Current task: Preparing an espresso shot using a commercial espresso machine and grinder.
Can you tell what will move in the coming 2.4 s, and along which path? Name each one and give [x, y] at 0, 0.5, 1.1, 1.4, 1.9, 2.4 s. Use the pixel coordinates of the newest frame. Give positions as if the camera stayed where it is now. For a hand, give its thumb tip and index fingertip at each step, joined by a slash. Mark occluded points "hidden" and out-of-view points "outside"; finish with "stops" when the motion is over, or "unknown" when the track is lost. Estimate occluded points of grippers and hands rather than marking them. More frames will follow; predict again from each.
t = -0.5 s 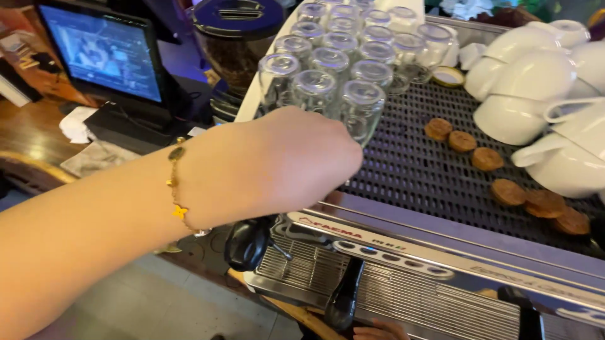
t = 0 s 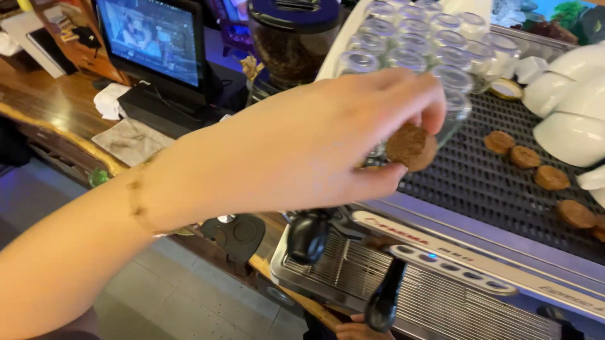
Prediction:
round wooden lid: [411, 147] [210, 286] [52, 279] outside outside outside
small glass jar of espresso: hidden [261, 305] [124, 281] [42, 266] outside outside
left hand: [393, 177]/[420, 136] [213, 311]/[197, 303] [63, 297]/[57, 283] [1, 260]/outside outside [16, 311]/outside
right hand: [354, 327]/[342, 323] [259, 322]/[253, 293] [116, 273]/[102, 250] [42, 249]/[13, 232] outside outside

